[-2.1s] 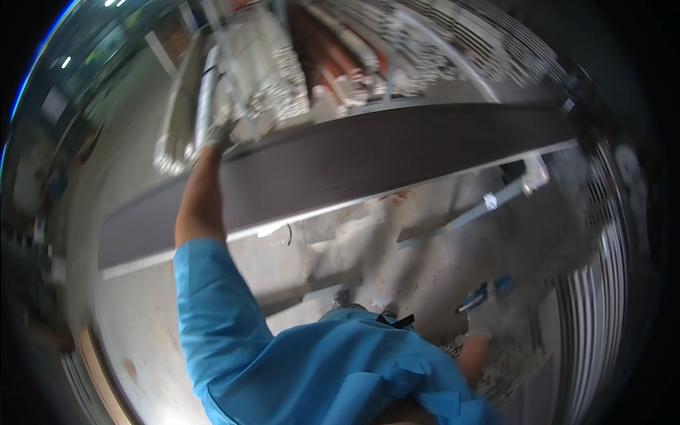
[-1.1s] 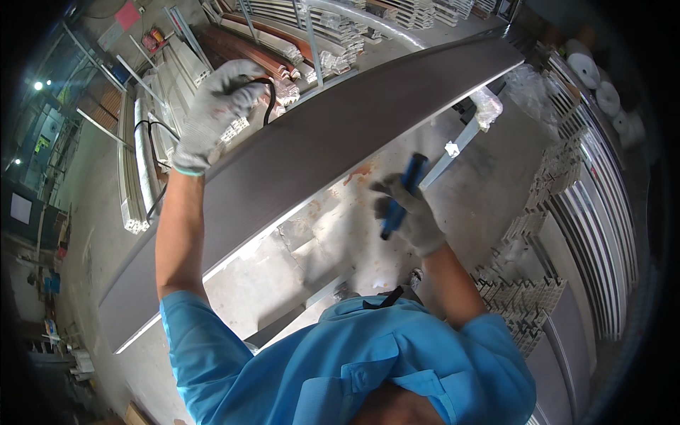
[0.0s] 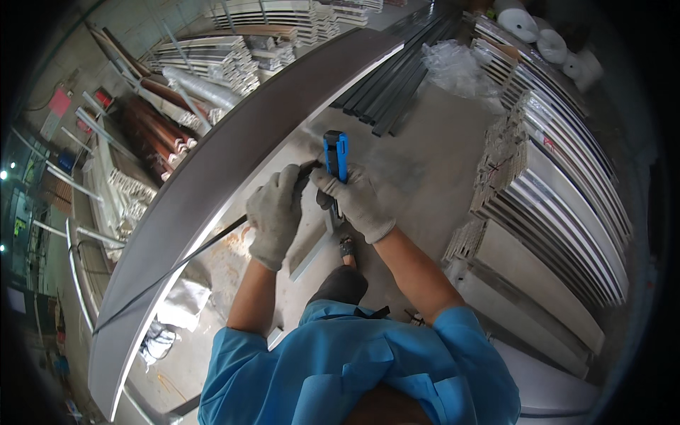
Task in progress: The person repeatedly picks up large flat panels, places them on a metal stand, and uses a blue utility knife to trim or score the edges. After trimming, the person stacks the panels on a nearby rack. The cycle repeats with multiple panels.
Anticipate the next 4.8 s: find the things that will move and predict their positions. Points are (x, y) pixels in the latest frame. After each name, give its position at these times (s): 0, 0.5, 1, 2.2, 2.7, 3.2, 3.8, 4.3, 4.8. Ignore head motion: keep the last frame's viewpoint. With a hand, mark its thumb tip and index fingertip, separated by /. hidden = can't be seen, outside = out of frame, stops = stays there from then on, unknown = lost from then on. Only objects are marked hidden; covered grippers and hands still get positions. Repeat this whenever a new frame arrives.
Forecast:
blue utility knife: (336, 165) (362, 90) (399, 38) (361, 42) (361, 45) (361, 51) (357, 51) (334, 40) (353, 35)
long black rubber strip: (207, 245) (229, 127) (275, 86) (303, 76) (306, 74) (305, 75) (305, 76) (303, 58) (306, 54)
left hand: (302, 182)/(295, 169) (294, 75)/(299, 65) (322, 64)/(318, 58) (313, 60)/(309, 66) (314, 59)/(309, 64) (312, 60)/(306, 67) (312, 62)/(306, 68) (320, 49)/(315, 51) (333, 50)/(331, 51)
right hand: (314, 173)/(311, 159) (357, 96)/(360, 89) (398, 47)/(398, 43) (367, 47)/(358, 40) (364, 46)/(359, 40) (365, 48)/(360, 43) (367, 50)/(360, 45) (344, 45)/(335, 42) (361, 39)/(356, 40)

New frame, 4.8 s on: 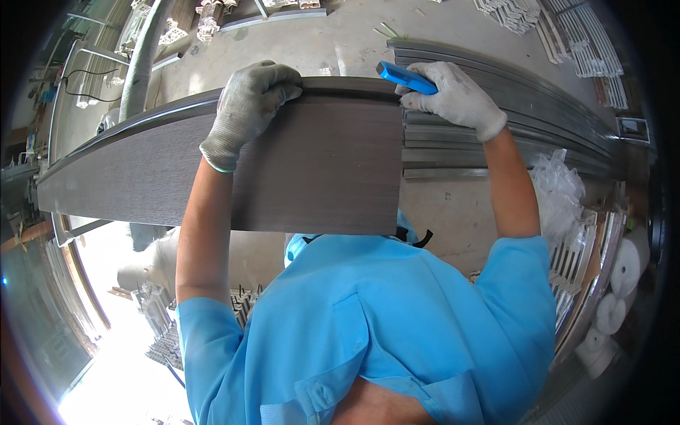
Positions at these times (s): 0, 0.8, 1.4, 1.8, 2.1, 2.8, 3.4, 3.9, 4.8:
blue utility knife: (408, 78) (415, 86) (416, 91) (418, 93) (428, 77) (417, 90) (354, 92) (395, 97) (404, 53)
long black rubber strip: (181, 108) (207, 105) (210, 103) (215, 101) (190, 102) (199, 111) (198, 106) (195, 110) (178, 113)
left hand: (292, 90)/(294, 84) (373, 117)/(369, 99) (393, 137)/(373, 110) (400, 139)/(385, 115) (285, 111)/(290, 96) (166, 116)/(163, 110) (177, 111)/(173, 112) (173, 111)/(169, 115) (158, 119)/(157, 114)
right hand: (403, 101)/(405, 88) (408, 117)/(402, 104) (408, 122)/(398, 115) (412, 111)/(402, 101) (434, 86)/(422, 77) (422, 103)/(421, 82) (361, 102)/(363, 79) (402, 109)/(401, 89) (398, 79)/(411, 61)

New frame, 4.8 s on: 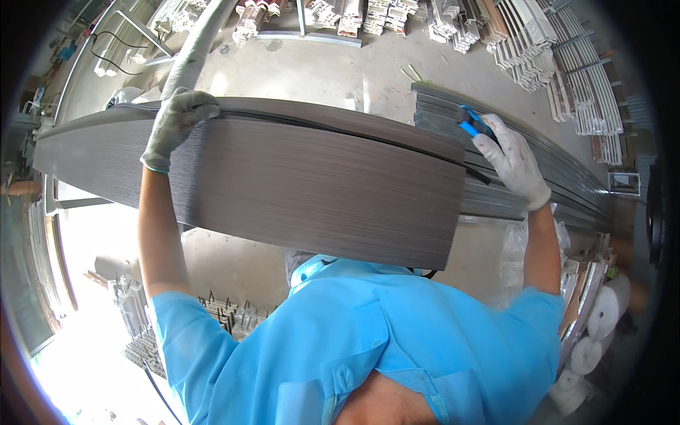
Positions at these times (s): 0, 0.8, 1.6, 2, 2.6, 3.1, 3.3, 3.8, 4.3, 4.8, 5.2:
blue utility knife: (475, 125) (240, 107) (231, 104) (152, 108) (155, 102) (138, 109) (112, 114) (89, 116) (96, 114) (86, 120) (69, 125)
long black rubber strip: (234, 113) (190, 100) (131, 108) (124, 103) (108, 113) (116, 109) (104, 113) (87, 119) (83, 116) (82, 122) (69, 128)
left hand: (211, 111)/(209, 105) (170, 92)/(167, 97) (104, 106)/(103, 109) (108, 102)/(108, 104) (76, 123)/(75, 121) (80, 112)/(81, 116) (79, 112)/(81, 116) (80, 116)/(82, 117) (54, 123)/(55, 121) (64, 122)/(65, 125) (63, 124)/(65, 125)
right hand: (469, 147)/(475, 131) (250, 114)/(259, 97) (235, 112)/(237, 90) (155, 113)/(162, 98) (156, 107)/(160, 92) (137, 116)/(140, 102) (111, 118)/(116, 106) (88, 121)/(93, 109) (95, 119)/(97, 110) (85, 124)/(86, 116) (68, 129)/(72, 120)

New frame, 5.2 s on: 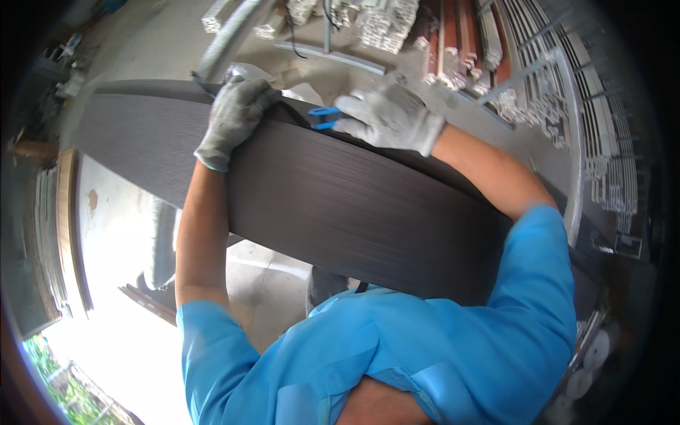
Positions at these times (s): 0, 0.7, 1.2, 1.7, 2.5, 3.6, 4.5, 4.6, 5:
blue utility knife: (328, 117) (353, 120) (349, 125) (257, 101) (276, 102) (276, 115) (246, 93) (239, 98) (234, 124)
long black rubber strip: (297, 115) (208, 70) (266, 105) (229, 104) (170, 85) (196, 67) (202, 116) (211, 130) (224, 157)
left hand: (277, 94)/(268, 97) (144, 53)/(150, 41) (177, 84)/(180, 84) (187, 88)/(185, 90) (96, 112)/(94, 109) (126, 67)/(131, 65) (101, 92)/(103, 93) (102, 98)/(101, 100) (97, 106)/(97, 109)
right hand: (337, 130)/(343, 111) (359, 132)/(372, 121) (357, 137)/(367, 122) (260, 110)/(275, 91) (268, 117)/(291, 92) (265, 119)/(289, 112) (225, 100)/(262, 95) (221, 101)/(256, 100) (223, 129)/(249, 123)

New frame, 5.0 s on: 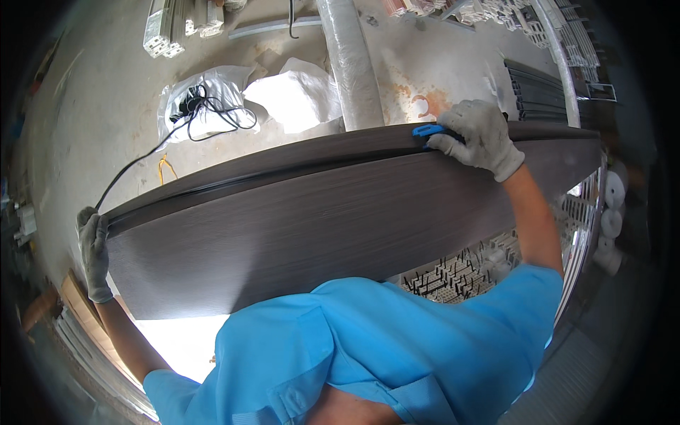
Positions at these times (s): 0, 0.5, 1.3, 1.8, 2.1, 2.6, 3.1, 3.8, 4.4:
blue utility knife: (436, 132) (379, 138) (256, 152) (257, 151) (259, 152) (211, 170) (114, 205) (107, 208) (119, 205)
long black rubber strip: (329, 166) (305, 170) (168, 198) (168, 197) (190, 188) (179, 193) (182, 199) (170, 200) (168, 208)
left hand: (101, 215)/(101, 220) (104, 219)/(109, 219) (87, 207)/(89, 208) (98, 217)/(99, 217) (103, 223)/(112, 226) (104, 222)/(114, 217) (97, 220)/(112, 214) (107, 222)/(115, 213) (108, 226)/(117, 216)
right hand: (430, 141)/(453, 128) (379, 156)/(403, 135) (256, 170)/(271, 141) (250, 170)/(274, 137) (256, 171)/(273, 138) (210, 187)/(228, 154) (116, 220)/(125, 191) (110, 221)/(123, 190) (118, 220)/(129, 186)

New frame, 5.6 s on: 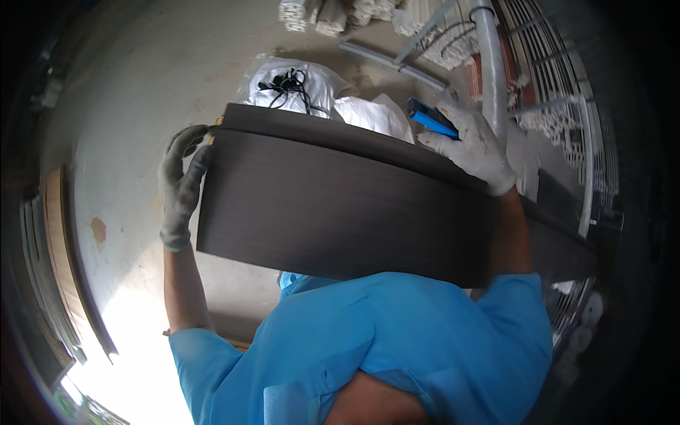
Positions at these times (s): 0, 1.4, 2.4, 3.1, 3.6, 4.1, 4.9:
blue utility knife: (433, 120) (556, 211) (417, 238) (254, 276) (272, 257) (248, 180) (308, 260)
long black rubber strip: (388, 163) (493, 196) (401, 164) (401, 164) (401, 164) (228, 129) (265, 169)
left hand: (213, 147)/(209, 125) (413, 175)/(415, 171) (334, 245)/(354, 215) (152, 190)/(164, 167) (240, 131)/(246, 108) (214, 145)/(219, 155) (93, 147)/(105, 148)
right hand: (422, 137)/(434, 117) (560, 205)/(557, 200) (454, 269)/(486, 219) (273, 306)/(267, 279) (279, 279)/(283, 269) (239, 198)/(255, 188) (298, 270)/(308, 271)

